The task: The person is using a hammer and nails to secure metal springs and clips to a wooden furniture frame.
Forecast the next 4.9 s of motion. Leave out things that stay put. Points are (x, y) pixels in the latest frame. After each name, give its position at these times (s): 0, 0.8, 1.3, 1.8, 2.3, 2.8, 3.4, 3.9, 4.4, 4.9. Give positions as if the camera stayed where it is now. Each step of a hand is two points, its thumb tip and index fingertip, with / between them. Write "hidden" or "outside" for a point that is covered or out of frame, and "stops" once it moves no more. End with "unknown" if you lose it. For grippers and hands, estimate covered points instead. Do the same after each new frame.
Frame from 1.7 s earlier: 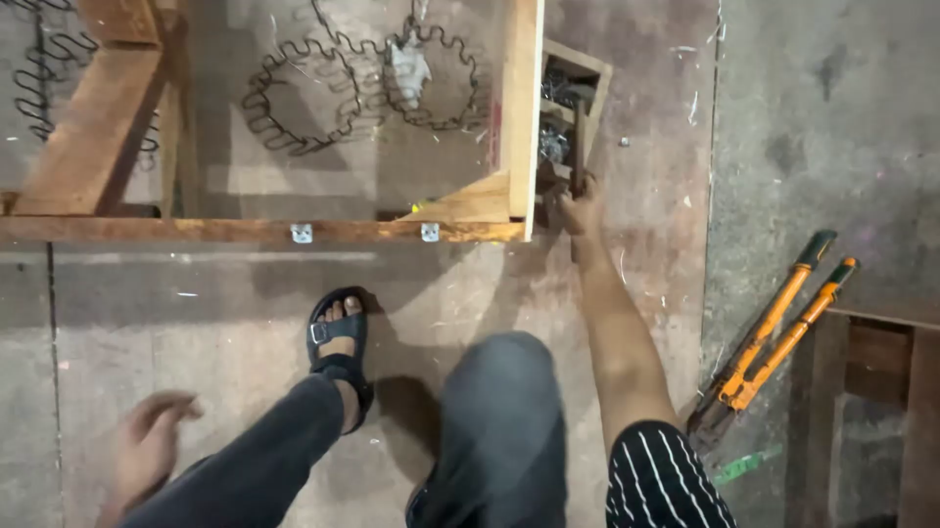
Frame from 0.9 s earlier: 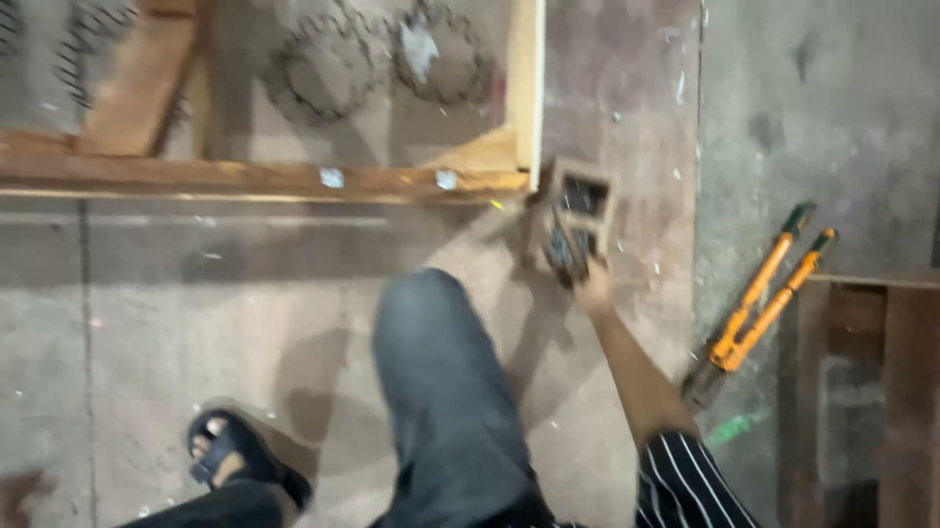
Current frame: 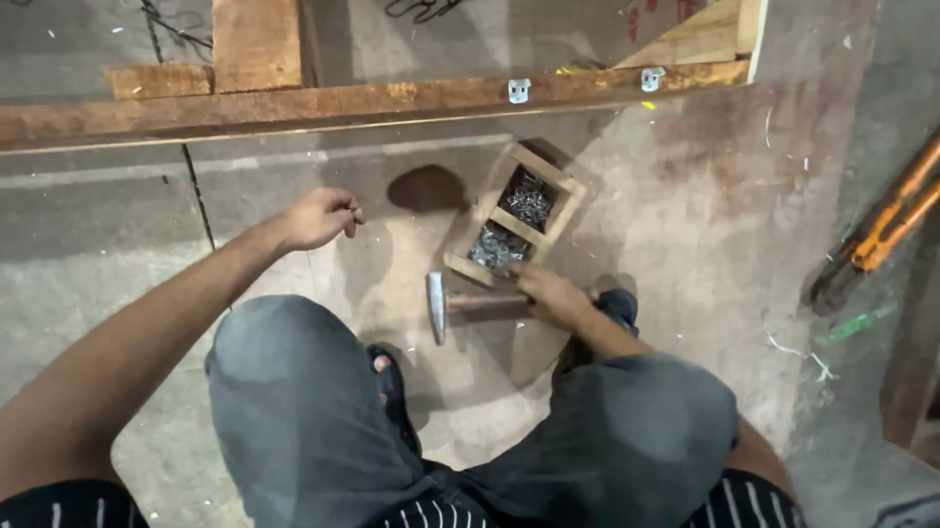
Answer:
wooden-handled hammer: (485, 305) (717, 205) (670, 116) (533, 195) stops
wooden two-compartment box of nails and clips: (517, 220) (554, 185) (464, 174) stops
small metal spring clip: hidden hidden hidden hidden (459, 168) (436, 0) (430, 8) (427, 4) (431, 4) outside
left hand: (349, 216)/(358, 219) (537, 189)/(507, 170) (380, 171)/(368, 178) (326, 183)/(336, 183) (380, 200)/(391, 193) (372, 201)/(385, 200) (378, 197)/(391, 195) (389, 207)/(397, 202) (396, 177)/(401, 177) (420, 2)/outside
right hand: (535, 301)/(524, 283) (660, 249)/(665, 259) (562, 167)/(587, 152) (430, 176)/(431, 172) (462, 164)/(463, 154) outside (428, 27)/outside (428, 21)/outside (433, 18)/outside (438, 13)/outside

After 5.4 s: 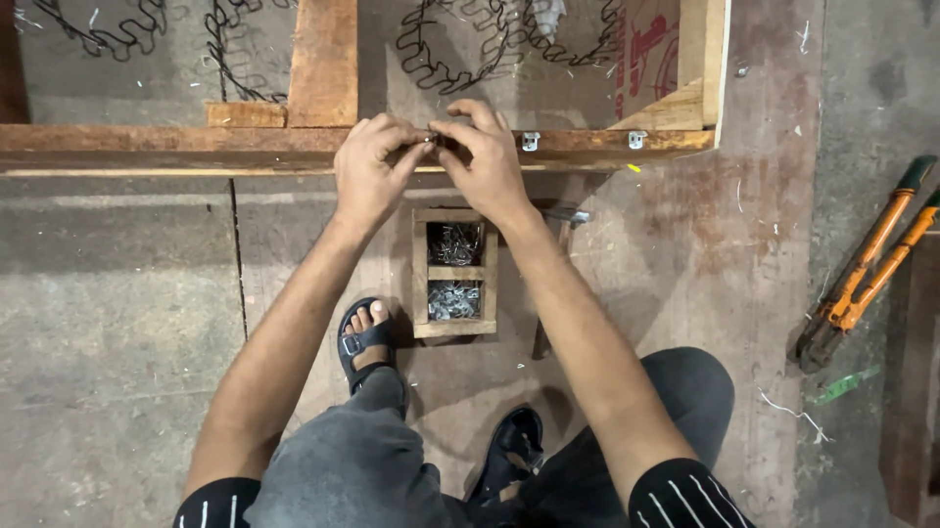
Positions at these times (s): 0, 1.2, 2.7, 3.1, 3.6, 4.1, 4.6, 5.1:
wooden-handled hammer: (564, 242) (558, 292) (475, 225) (474, 219) (518, 250) (465, 230) (501, 259) (491, 229)
small metal spring clip: (435, 139) (417, 173) (406, 181) stops
left hand: (427, 147)/(422, 138) (428, 157)/(419, 148) (409, 156)/(429, 127) (411, 159)/(428, 130) (417, 159)/(434, 133) (415, 156)/(434, 130) (417, 157)/(440, 129) (418, 151)/(436, 123)
right hand: (438, 153)/(436, 123) (549, 312)/(549, 311) (498, 277)/(487, 274) (496, 274)/(487, 280) (508, 295)/(491, 295) (489, 278)/(483, 277) (492, 289)/(478, 286) (500, 272)/(488, 288)

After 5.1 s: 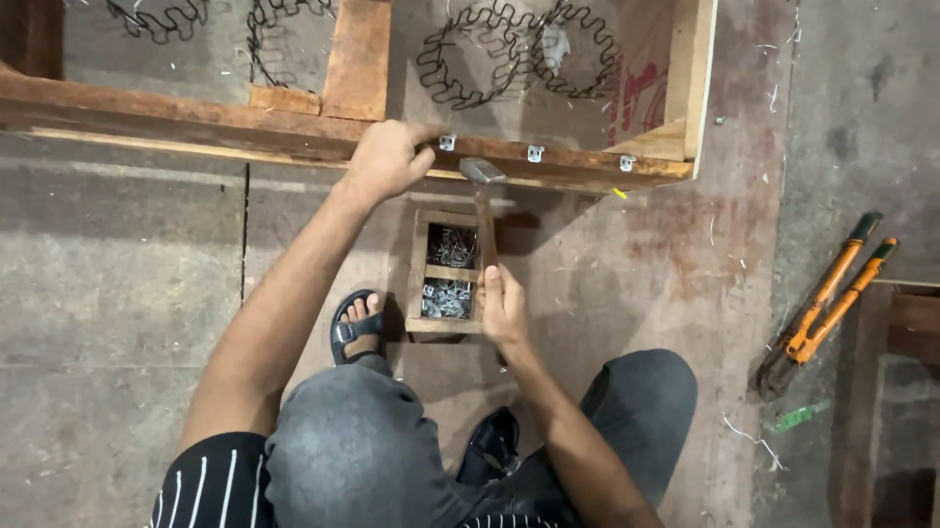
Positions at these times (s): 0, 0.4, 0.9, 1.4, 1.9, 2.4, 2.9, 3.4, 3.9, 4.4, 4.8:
wooden-handled hammer: (486, 232) (475, 216) (497, 250) (521, 227) (470, 214) (475, 239) (510, 270) (518, 273) (519, 269) (502, 269) (499, 269)
small metal spring clip: hidden hidden hidden hidden hidden hidden hidden hidden hidden (354, 132) (353, 109)
left hand: (430, 151)/(447, 129) (434, 152)/(449, 132) (431, 157)/(447, 135) (428, 150)/(441, 129) (428, 151)/(442, 132) (421, 152)/(436, 129) (437, 290)/(435, 284) (436, 290)/(435, 293) (442, 287)/(438, 285) (342, 128)/(335, 122) (345, 111)/(341, 101)
right hand: (493, 270)/(480, 287) (485, 257)/(473, 273) (489, 277)/(477, 278) (516, 272)/(492, 285) (484, 256)/(471, 272) (489, 273)/(478, 292) (514, 294)/(505, 313) (518, 300)/(511, 321) (516, 294)/(509, 311) (506, 303)/(503, 320) (500, 305)/(500, 323)

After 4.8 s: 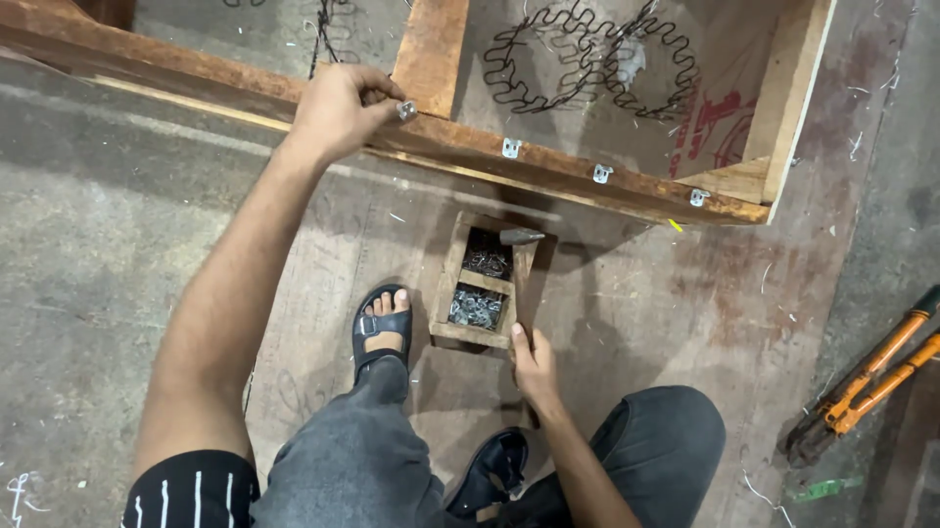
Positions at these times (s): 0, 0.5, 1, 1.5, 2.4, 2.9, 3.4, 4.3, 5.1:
wooden-handled hammer: (521, 290) (521, 292) (524, 292) (522, 291) (515, 291) (459, 241) (498, 219) (429, 67) (421, 68)
left hand: (399, 109)/(396, 99) (417, 116)/(413, 104) (404, 125)/(419, 97) (414, 123)/(410, 107) (400, 124)/(400, 106) (419, 230)/(437, 225) (441, 239)/(452, 239) (365, 151)/(361, 138) (390, 115)/(387, 101)
right hand: (517, 328)/(514, 345) (516, 327)/(513, 344) (519, 327)/(515, 344) (519, 327)/(515, 344) (499, 327)/(500, 329) (439, 279)/(440, 269) (463, 257)/(464, 261) (408, 125)/(421, 119) (412, 117)/(421, 101)

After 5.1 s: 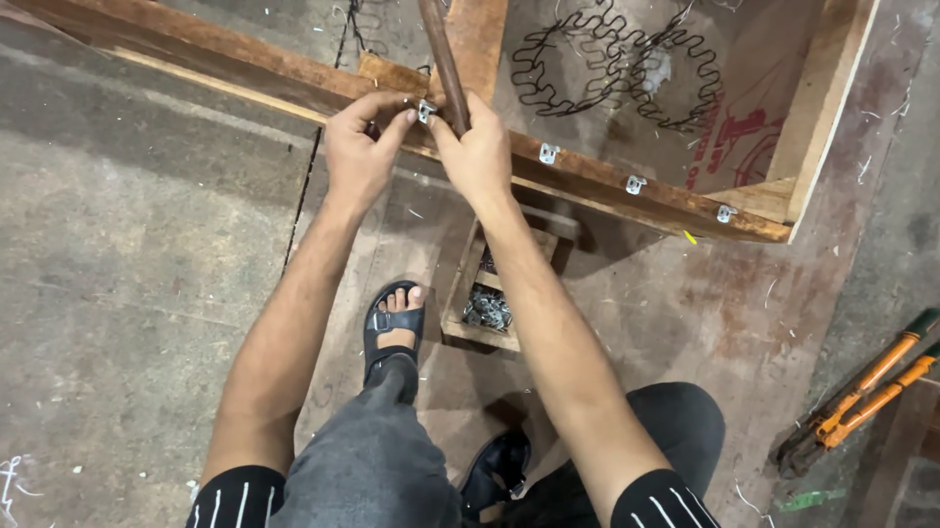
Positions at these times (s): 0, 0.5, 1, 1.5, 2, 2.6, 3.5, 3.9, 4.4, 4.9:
wooden-handled hammer: (445, 66) (433, 63) (501, 182) (463, 189) (475, 180) (472, 183) (504, 191) (526, 220) (496, 186) (547, 199)
left hand: (408, 113)/(407, 98) (412, 114)/(411, 98) (424, 115)/(420, 101) (419, 121)/(417, 105) (430, 120)/(427, 106) (430, 122)/(428, 108) (402, 104)/(433, 62) (410, 106)/(441, 73) (413, 104)/(443, 81) (410, 111)/(440, 90)
right hand: (431, 117)/(441, 101) (427, 117)/(440, 101) (496, 232)/(483, 234) (480, 241)/(467, 250) (488, 238)/(473, 250) (490, 239)/(477, 252) (511, 253)/(492, 260) (519, 251)/(506, 257) (513, 232)/(502, 249) (529, 251)/(510, 253)

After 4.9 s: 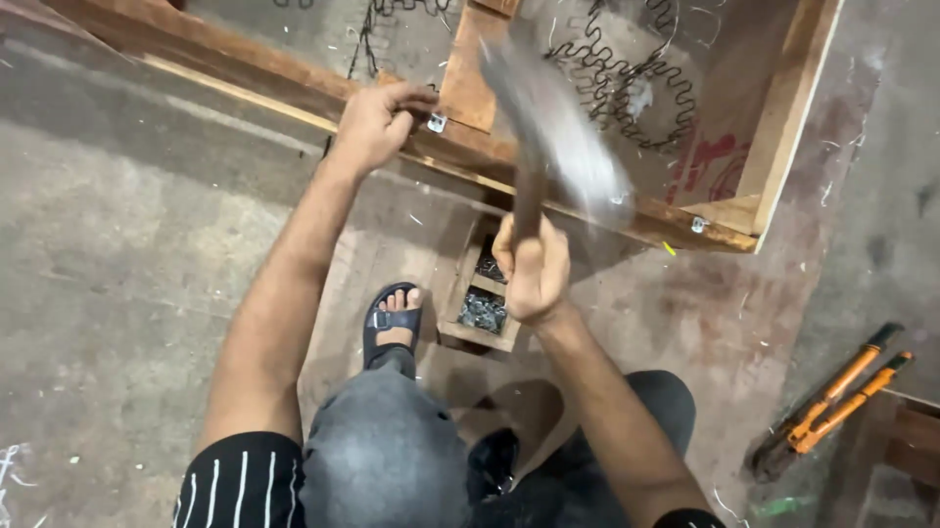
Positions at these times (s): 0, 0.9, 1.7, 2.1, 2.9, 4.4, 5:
wooden-handled hammer: (529, 191) (467, 206) (551, 274) (500, 244) (417, 260) (394, 191) (394, 191)
wooden two-compartment box of nails and clips: (489, 286) (489, 286) (478, 259) (389, 254) (309, 209) (316, 160) (316, 160)
small metal spring clip: hidden hidden hidden hidden hidden (339, 63) (362, 52)
left hand: (403, 116)/(431, 98) (402, 114)/(429, 93) (452, 274)/(443, 256) (353, 271)/(338, 271) (301, 240)/(303, 236) (302, 79)/(308, 72) (325, 146)/(340, 134)
right hand: (513, 237)/(496, 244) (488, 240)/(484, 253) (555, 297)/(538, 317) (500, 287)/(477, 304) (411, 286)/(411, 298) (334, 81)/(348, 44) (354, 60)/(363, 38)

